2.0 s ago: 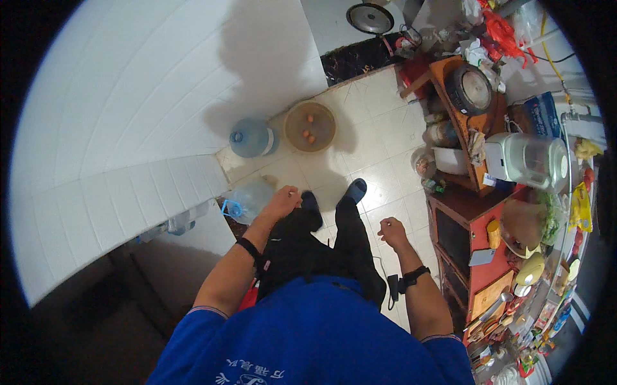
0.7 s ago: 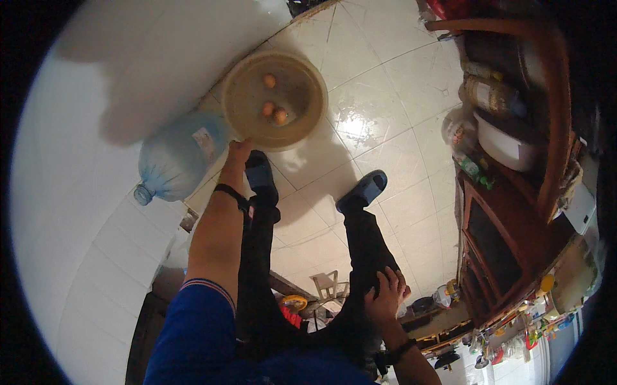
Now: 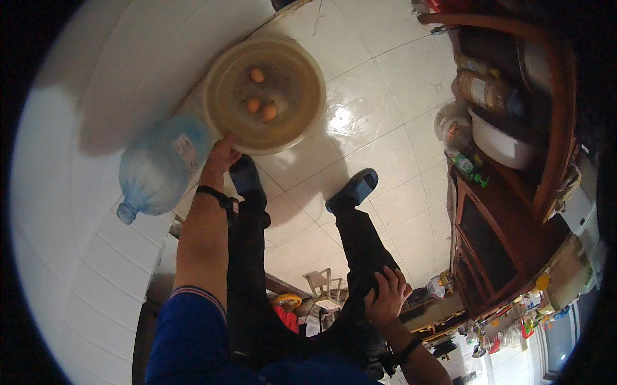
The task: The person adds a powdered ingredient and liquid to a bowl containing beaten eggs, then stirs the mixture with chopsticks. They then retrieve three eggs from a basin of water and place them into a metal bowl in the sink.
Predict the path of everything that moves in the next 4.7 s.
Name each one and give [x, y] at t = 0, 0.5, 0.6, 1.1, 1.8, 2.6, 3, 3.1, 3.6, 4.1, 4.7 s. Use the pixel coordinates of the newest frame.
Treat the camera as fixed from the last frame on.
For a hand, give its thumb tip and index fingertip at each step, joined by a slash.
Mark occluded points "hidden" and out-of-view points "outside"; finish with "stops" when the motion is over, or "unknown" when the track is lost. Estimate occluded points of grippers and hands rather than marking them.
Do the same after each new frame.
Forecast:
beige plastic basin: [264, 96] [301, 77] [322, 78] [477, 258] outside outside outside outside outside outside outside
three brown eggs: [260, 98] [260, 98] [260, 98] [260, 98] [260, 98] [446, 331] [437, 333] [441, 328] [448, 312] [443, 310] [449, 338]
left hand: [233, 133]/[238, 136] [249, 114]/[250, 119] [259, 115]/[260, 122] [347, 256]/[335, 228] outside [428, 345]/[465, 322] [423, 348]/[444, 328] [427, 344]/[443, 324] [425, 330]/[441, 312] [416, 329]/[439, 308] [430, 355]/[452, 339]
right hand: [373, 292]/[379, 275] [369, 291]/[375, 275] [367, 288]/[373, 273] [420, 331]/[402, 306] [420, 384]/[410, 384] outside outside outside outside outside outside

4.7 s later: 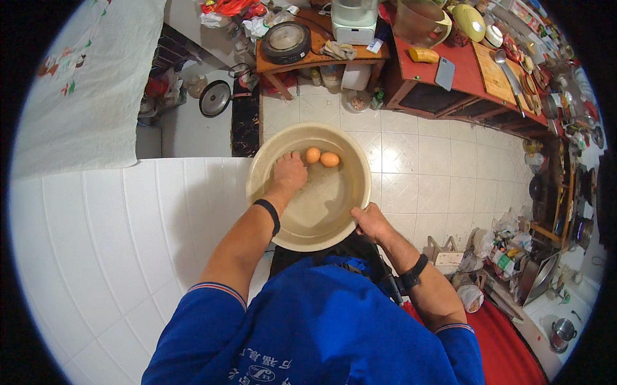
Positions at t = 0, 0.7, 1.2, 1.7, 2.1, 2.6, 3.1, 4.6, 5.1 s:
three brown eggs: [313, 157] [316, 160] [318, 157] [319, 156] [310, 159] [316, 159] [307, 159] [302, 170] [303, 170]
left hand: [306, 166]/[296, 157] [312, 163]/[308, 157] [314, 164]/[307, 157] [313, 163]/[309, 155] [313, 163]/[311, 154] [337, 172]/[333, 153] [333, 166]/[324, 156] [326, 173]/[319, 161] [322, 179]/[320, 161]

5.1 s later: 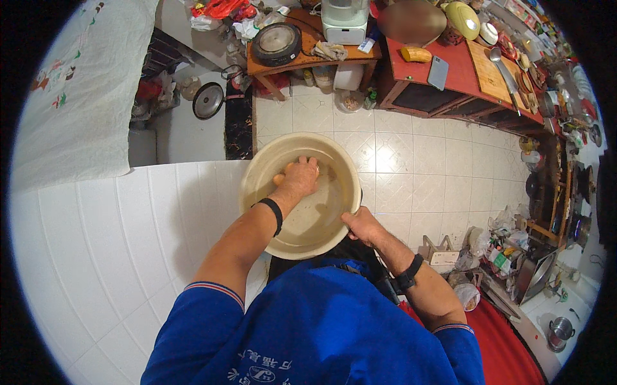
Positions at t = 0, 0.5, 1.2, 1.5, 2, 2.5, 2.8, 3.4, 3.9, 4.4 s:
beige plastic basin: [301, 195] [303, 192] [301, 187] [301, 181] [299, 183] [296, 188] [294, 190] [294, 195] stops
three brown eggs: [294, 173] [302, 165] [296, 159] [295, 154] [295, 159] [296, 162] [291, 165] [290, 168] [290, 171] [296, 171]
left hand: [313, 183]/[310, 165] [301, 175]/[301, 159] [297, 160]/[290, 160] [289, 147]/[297, 151] [292, 157]/[281, 155] [299, 177]/[291, 163] [303, 181]/[297, 175] [290, 185]/[276, 173] [287, 186]/[279, 165] [297, 184]/[286, 165]
right hand: [343, 217]/[345, 226] [345, 212]/[345, 222] [343, 207]/[343, 217] [343, 203]/[342, 213] [342, 204]/[340, 213] [339, 207]/[339, 217] [338, 211]/[339, 221] [336, 215]/[337, 225] stops

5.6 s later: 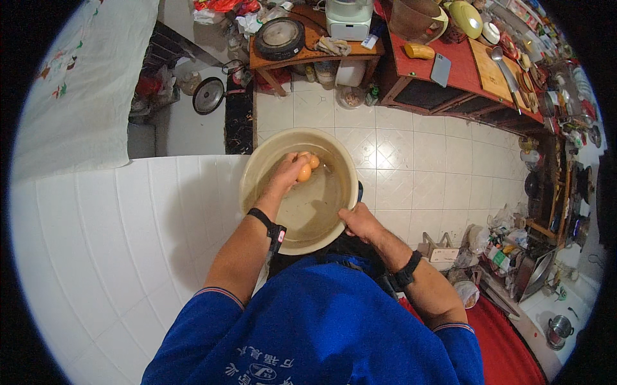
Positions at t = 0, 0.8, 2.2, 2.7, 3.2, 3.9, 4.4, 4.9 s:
beige plastic basin: [300, 191] [310, 189] [319, 179] [300, 178] [281, 187] stops
three brown eggs: [307, 165] [324, 161] [278, 210] [291, 222] [292, 216] [316, 178] [406, 144] [488, 181]
left hand: [305, 155]/[301, 155] [314, 145]/[330, 152] [256, 205]/[280, 200] [278, 221]/[297, 218] [282, 214]/[299, 215] [296, 160]/[322, 172] [405, 119]/[415, 145] [494, 157]/[493, 183]
right hand: [339, 212]/[340, 223] [352, 213]/[352, 218] [343, 186]/[347, 192] [314, 176]/[319, 176] [298, 182]/[303, 172] [415, 213]/[420, 213] [403, 245]/[406, 244] [426, 266]/[422, 268]

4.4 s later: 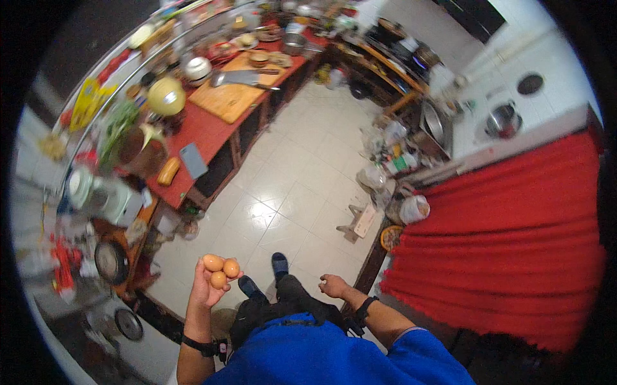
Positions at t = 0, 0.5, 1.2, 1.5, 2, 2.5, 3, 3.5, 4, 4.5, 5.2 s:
three brown eggs: [221, 269] [297, 200] [361, 107] [392, 86] [423, 90] [441, 110] [427, 125] [420, 131] [422, 137] [419, 140] [427, 136]
left hand: [202, 257]/[226, 261] [280, 180]/[302, 193] [353, 91]/[366, 105] [386, 71]/[395, 86] [421, 79]/[425, 93] [444, 107]/[442, 113] [430, 130]/[425, 126] [419, 133]/[419, 133] [421, 134]/[423, 136] [419, 136]/[420, 138] [424, 139]/[427, 142]
right hand: [320, 284]/[322, 277] [356, 264]/[357, 266] [378, 186]/[375, 191] [398, 155]/[395, 158] [414, 138]/[410, 140] [422, 135]/[417, 136] [407, 129]/[402, 132] [387, 116]/[382, 120] [376, 116]/[371, 118] [374, 113]/[369, 114] [374, 111]/[368, 112]

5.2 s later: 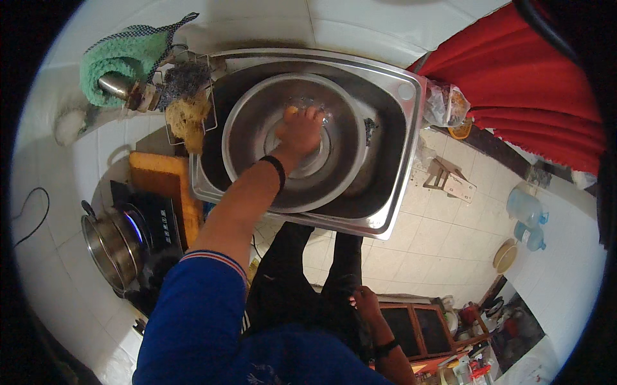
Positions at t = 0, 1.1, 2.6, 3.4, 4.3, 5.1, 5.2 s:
left hand: [315, 126]/[318, 116] [315, 125]/[314, 124] [299, 125]/[288, 118] [288, 121]/[283, 120] [283, 121]/[280, 121] [284, 121]/[281, 118] [283, 120]/[278, 116]
right hand: [356, 291]/[354, 289] [358, 284]/[357, 283] [347, 285]/[348, 284] [345, 282]/[346, 280] [343, 284]/[344, 284] stops

